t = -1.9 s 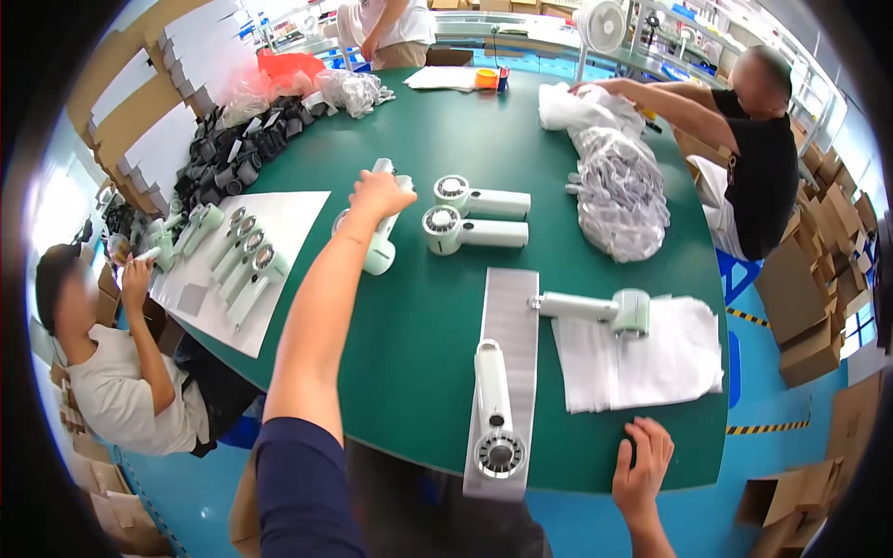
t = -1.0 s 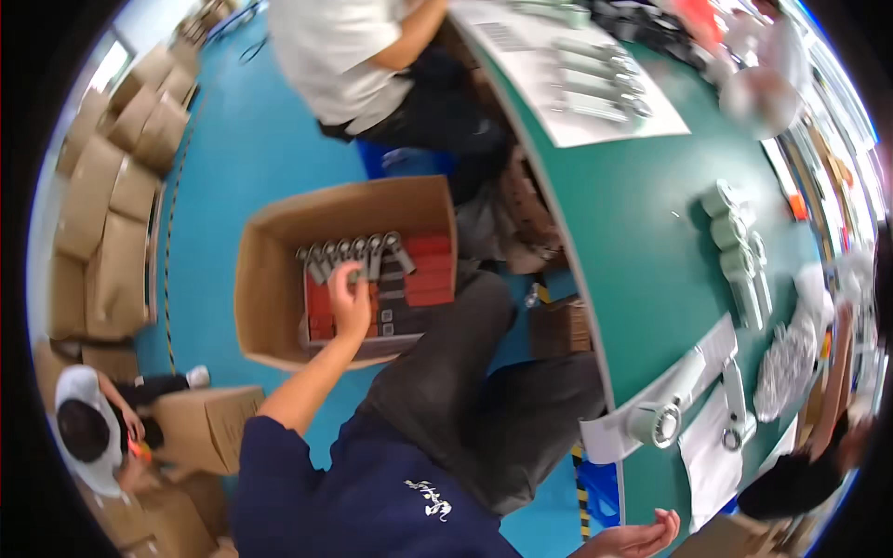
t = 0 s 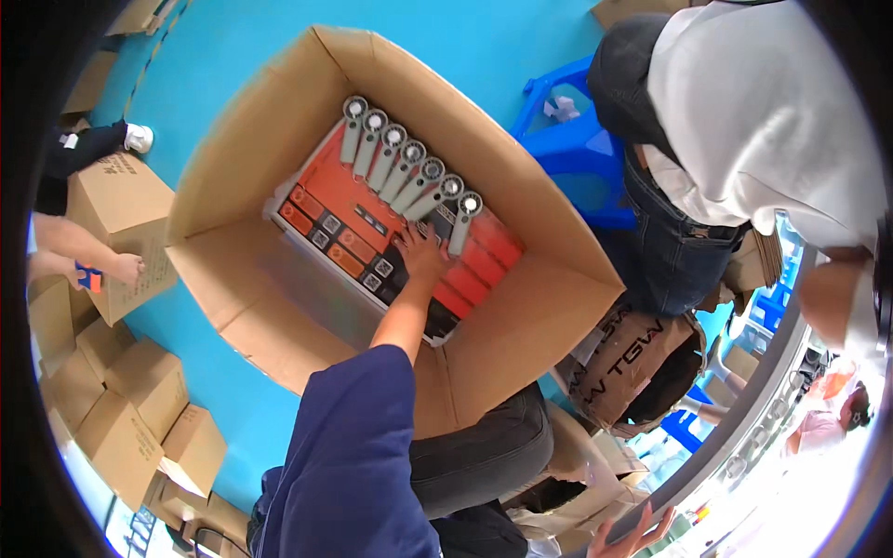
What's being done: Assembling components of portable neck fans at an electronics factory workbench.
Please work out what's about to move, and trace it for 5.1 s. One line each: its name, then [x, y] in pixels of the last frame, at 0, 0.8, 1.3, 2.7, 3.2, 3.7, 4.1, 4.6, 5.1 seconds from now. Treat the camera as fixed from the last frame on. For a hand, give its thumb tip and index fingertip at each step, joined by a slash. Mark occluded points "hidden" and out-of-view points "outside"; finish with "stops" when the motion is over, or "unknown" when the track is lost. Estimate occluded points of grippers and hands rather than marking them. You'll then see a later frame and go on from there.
pair of mint handheld fans: [449, 209] [456, 211] [459, 417] outside outside outside outside stops
left hand: [451, 258]/[429, 225] [462, 248]/[444, 226] [468, 386]/[464, 406] outside outside outside outside stops
right hand: [609, 518]/[652, 502] [599, 540]/[628, 525] [593, 514]/[631, 503] outside outside outside outside outside outside

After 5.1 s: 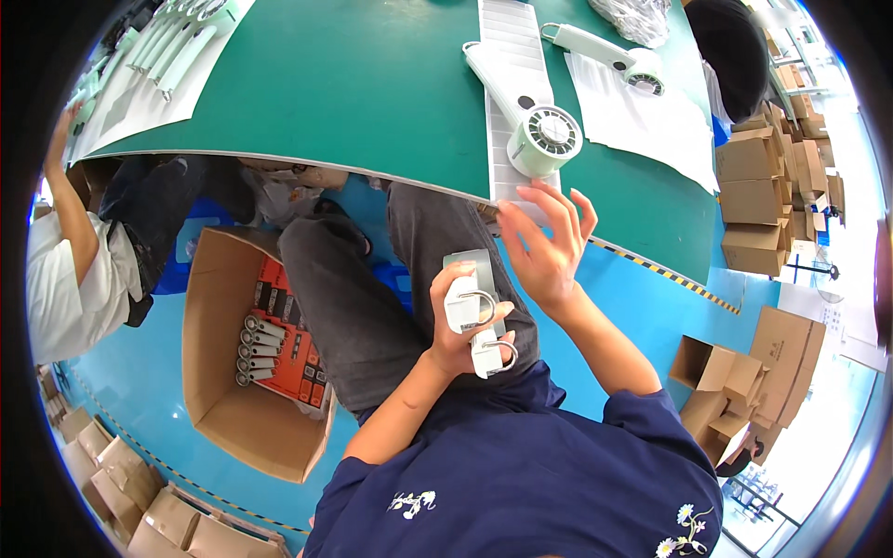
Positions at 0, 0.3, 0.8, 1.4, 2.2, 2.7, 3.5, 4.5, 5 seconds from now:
pair of mint handheld fans: [474, 310] [479, 310] [496, 304] [496, 302] [496, 299] [503, 302] stops
left hand: [514, 335]/[510, 305] [516, 334]/[511, 305] [532, 331]/[524, 300] [533, 333]/[521, 297] [532, 328]/[524, 291] [533, 330]/[527, 300] stops
right hand: [509, 218]/[506, 209] [526, 268]/[531, 259] [514, 309]/[506, 296] [511, 313]/[502, 301] [516, 307]/[510, 291] [524, 276]/[526, 270] [532, 305]/[537, 298] [529, 362]/[529, 355] [529, 364]/[527, 355]

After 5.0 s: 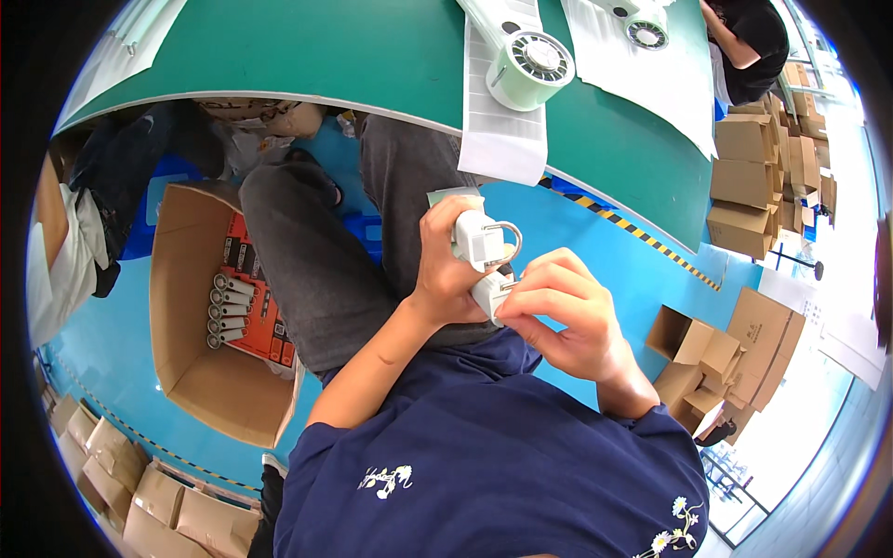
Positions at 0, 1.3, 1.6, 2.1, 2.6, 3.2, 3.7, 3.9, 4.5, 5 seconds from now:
pair of mint handheld fans: [481, 255] [479, 243] [401, 244] outside outside outside outside stops
large open cardboard box: [223, 314] [223, 314] [223, 314] [223, 314] [223, 314] [223, 314] [223, 314] [223, 314] [225, 361] [221, 434]
left hand: [516, 286]/[506, 250] [516, 276]/[509, 237] [451, 269]/[462, 223] outside outside outside [201, 341]/[196, 331] [300, 407]/[297, 408] [318, 301]/[319, 297] [303, 383]/[300, 373]
right hand: [505, 321]/[503, 309] [503, 282]/[511, 230] [605, 208]/[603, 187] [610, 169]/[612, 160] [618, 192]/[614, 180] [609, 175]/[604, 167] [522, 254]/[503, 255] [414, 343]/[401, 332] [265, 256]/[259, 244] [259, 241]/[270, 213]

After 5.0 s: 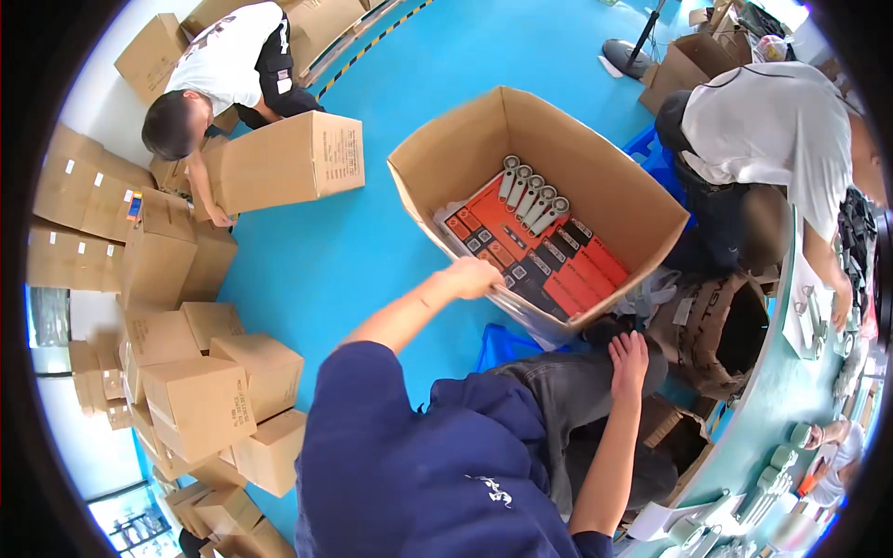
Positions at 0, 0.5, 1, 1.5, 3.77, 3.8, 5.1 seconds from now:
large open cardboard box: [534, 212] [551, 190] [510, 220] [534, 196] [561, 239] [561, 239] [461, 217]
pair of mint handheld fans: [544, 209] [544, 209] [544, 209] [544, 209] [757, 410] [758, 413] [766, 434]
left hand: [494, 293]/[501, 291] [455, 241]/[462, 236] [408, 293]/[412, 294] [463, 272]/[460, 269] [750, 432]/[761, 407] [748, 432]/[759, 407] [528, 265]/[530, 240]
right hand: [637, 333]/[638, 334] [648, 340]/[640, 333] [610, 302]/[618, 303] [569, 281]/[583, 271] [604, 451]/[609, 447] [606, 453]/[610, 448] [627, 335]/[622, 330]

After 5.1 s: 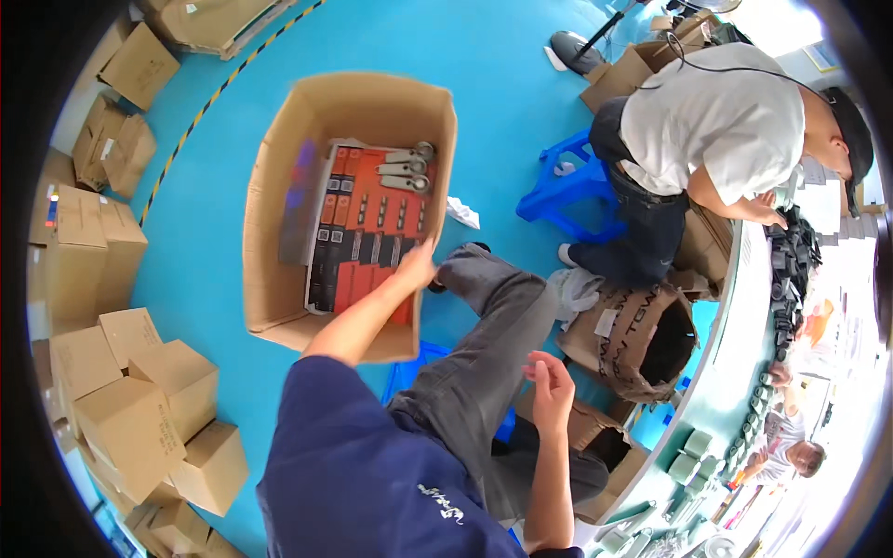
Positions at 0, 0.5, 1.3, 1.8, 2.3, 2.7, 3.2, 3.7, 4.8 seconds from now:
large open cardboard box: [349, 216] [333, 259] [338, 242] [344, 246] [367, 250] [455, 317] [462, 348] stops
mint handheld fan: hidden hidden hidden hidden hidden hidden [659, 495] [653, 477] [508, 531]
mint handheld fan: [403, 167] [403, 167] [389, 244] [382, 295] [393, 258] [378, 235] [675, 356] [710, 332] [528, 469]
mint handheld fan: [405, 183] [405, 183] [405, 183] [399, 240] [396, 300] [354, 248] [672, 380] [681, 318] [717, 397]
left hand: [429, 265]/[433, 236] [336, 405]/[353, 384] [394, 288]/[379, 288] [416, 282]/[403, 281] [403, 274]/[387, 267] [406, 217]/[395, 182] [715, 456]/[718, 437] [738, 388]/[729, 366] [565, 531]/[584, 522]
right hand: [539, 361]/[533, 353] [458, 263]/[492, 245] [433, 280]/[442, 270] [438, 279]/[448, 271] [443, 281]/[455, 267] [466, 345]/[512, 313] [650, 500]/[651, 485] [654, 481]/[645, 468] [492, 521]/[525, 534]

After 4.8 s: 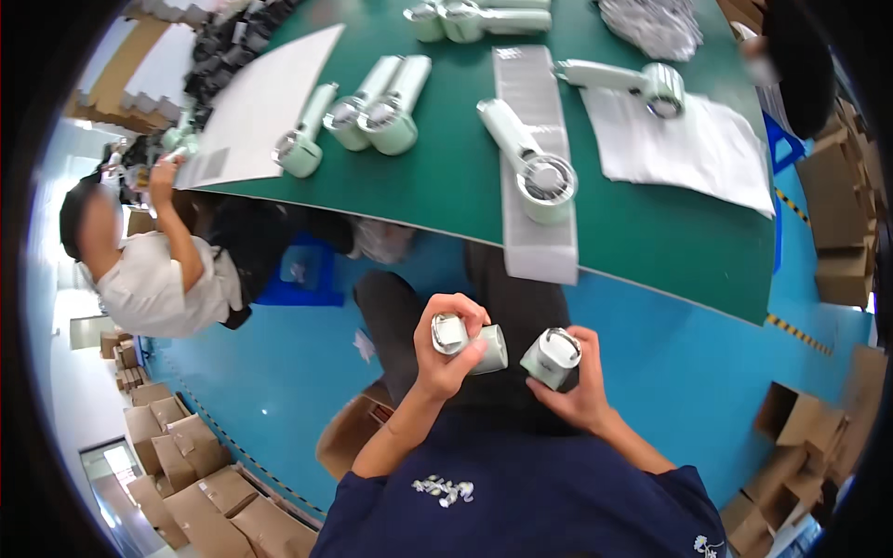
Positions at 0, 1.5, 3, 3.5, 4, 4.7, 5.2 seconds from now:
mint handheld fan: [553, 357] [510, 362] hidden [525, 381] [524, 357] [536, 363] [540, 356]
mint handheld fan: [466, 343] [502, 310] hidden [526, 326] [530, 300] [546, 307] [552, 301]
left hand: [486, 341]/[471, 314] [523, 370]/[519, 321] [544, 352]/[548, 305] [543, 386]/[562, 345] [539, 361]/[561, 328] [548, 369]/[570, 338] [551, 365]/[574, 330]
right hand: [532, 381]/[557, 335] [522, 348]/[522, 305] [509, 374]/[535, 308] [580, 285]/[587, 249] [567, 280]/[574, 247] [572, 272]/[574, 249] [571, 272]/[574, 254]

